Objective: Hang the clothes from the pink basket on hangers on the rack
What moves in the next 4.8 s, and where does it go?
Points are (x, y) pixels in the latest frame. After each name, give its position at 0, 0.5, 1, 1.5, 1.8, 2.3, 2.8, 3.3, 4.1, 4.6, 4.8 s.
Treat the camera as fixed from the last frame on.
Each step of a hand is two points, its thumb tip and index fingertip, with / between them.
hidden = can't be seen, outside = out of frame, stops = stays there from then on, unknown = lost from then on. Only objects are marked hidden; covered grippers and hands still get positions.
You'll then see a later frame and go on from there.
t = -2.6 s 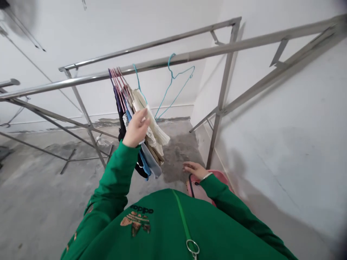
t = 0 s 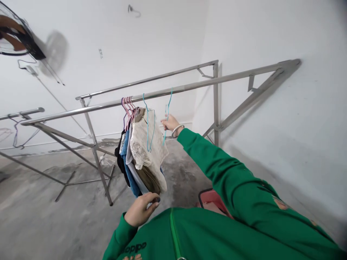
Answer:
teal hanger: (167, 117) (164, 122) (235, 101) (227, 111) stops
teal hanger: (150, 126) (162, 123) (236, 104) (226, 112) stops
cream lace top: (147, 144) (147, 144) (147, 144) (147, 144) (147, 144) (172, 144) (184, 150) (187, 163) outside outside (318, 238)
pale pink hanger: hidden hidden hidden (134, 106) (134, 106) (155, 111) (177, 113) (160, 114) (194, 110) (217, 107) (217, 107)
left hand: (158, 203)/(161, 200) (150, 198)/(153, 196) (160, 191)/(164, 191) (149, 179)/(153, 176) (150, 165)/(154, 159) (156, 139)/(158, 138) (185, 113)/(178, 102) (163, 108)/(164, 105) unknown
right hand: (159, 122)/(163, 115) (162, 118)/(164, 120) (225, 101)/(229, 104) (189, 134)/(188, 123) (140, 132)/(143, 119) (171, 127)/(169, 127) (192, 144)/(193, 139) (206, 161)/(203, 159) outside outside (323, 201)/(337, 209)

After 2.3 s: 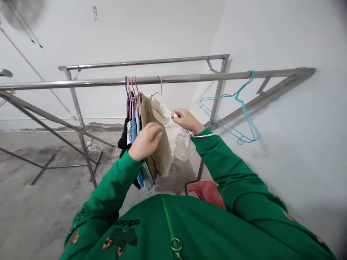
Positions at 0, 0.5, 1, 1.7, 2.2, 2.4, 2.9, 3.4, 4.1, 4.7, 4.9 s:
cream lace top: (175, 137) (187, 145) (183, 156) (297, 259) outside (290, 228) hidden hidden hidden hidden hidden
pale pink hanger: (162, 97) (184, 104) (167, 101) (204, 102) (227, 103) stops
khaki garment: (155, 148) (155, 148) (155, 148) (155, 148) (155, 148) (155, 148) (155, 148) (168, 130) (181, 128) (175, 126) (177, 128)
pink hanger: hidden hidden hidden hidden hidden hidden (142, 91) (166, 90) (181, 94) (184, 103) (184, 104)
left hand: (161, 130)/(163, 129) (193, 104)/(188, 91) (174, 95)/(176, 92) unknown
right hand: (175, 118)/(172, 118) (197, 140)/(198, 134) (201, 157)/(199, 154) outside outside (308, 202)/(313, 208) (154, 136)/(155, 128) (175, 121)/(169, 121) (196, 125)/(200, 120) (209, 133)/(202, 130) (209, 133)/(204, 128)

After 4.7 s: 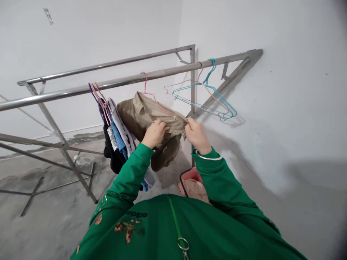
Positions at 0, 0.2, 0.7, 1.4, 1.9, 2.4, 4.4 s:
khaki garment: (152, 126) (153, 129) (159, 130) (155, 124) (156, 122) (157, 124) (239, 205)
left hand: (168, 128)/(166, 130) (168, 127)/(166, 130) (174, 127)/(171, 129) (174, 122)/(174, 123) (175, 123)/(174, 124) (173, 124)/(173, 125) (167, 176)/(170, 170)
right hand: (186, 126)/(180, 125) (185, 127)/(180, 122) (192, 127)/(189, 127) (188, 124)/(190, 121) (194, 121)/(195, 116) (187, 123)/(187, 122) (243, 170)/(238, 167)

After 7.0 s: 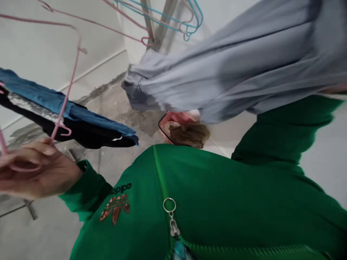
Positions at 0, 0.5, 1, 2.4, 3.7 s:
pink hanger: hidden (52, 108) outside hidden (103, 7)
blue garment: (76, 112) (76, 112) (76, 112) (76, 112) (70, 136)

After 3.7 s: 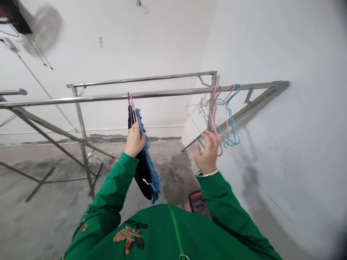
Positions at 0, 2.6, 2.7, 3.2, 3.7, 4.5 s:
blue garment: (149, 160) (199, 196) stops
pink hanger: (134, 117) (144, 122) (144, 122) (139, 121) (170, 120) (207, 123)
black top with white lace: (141, 170) (141, 170) (138, 144) (139, 150) (140, 144) (143, 149)
pink hanger: hidden (132, 108) (132, 108) (133, 119) (134, 117) (126, 131)
left hand: (144, 133)/(140, 122) (127, 164)/(128, 169) (119, 152)/(121, 153) (137, 139)/(136, 134) (140, 136)/(138, 140) (148, 168)/(150, 175)
right hand: (198, 143)/(200, 134) (179, 185)/(174, 181) (167, 162)/(163, 156) (138, 138)/(137, 138) (177, 128)/(175, 128) (202, 144)/(206, 135)

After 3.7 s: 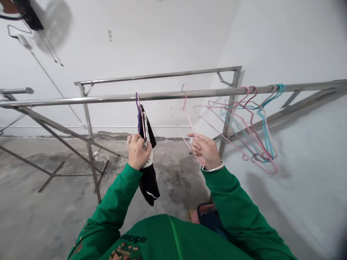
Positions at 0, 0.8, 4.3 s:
pink hanger: (187, 129) (232, 133) (225, 134)
pink hanger: (142, 121) (133, 137) (133, 137)
left hand: (147, 142)/(145, 147) (156, 182)/(158, 190) (151, 145)/(146, 138)
right hand: (193, 137)/(189, 136) (221, 155)/(227, 146) (162, 156)/(166, 143)

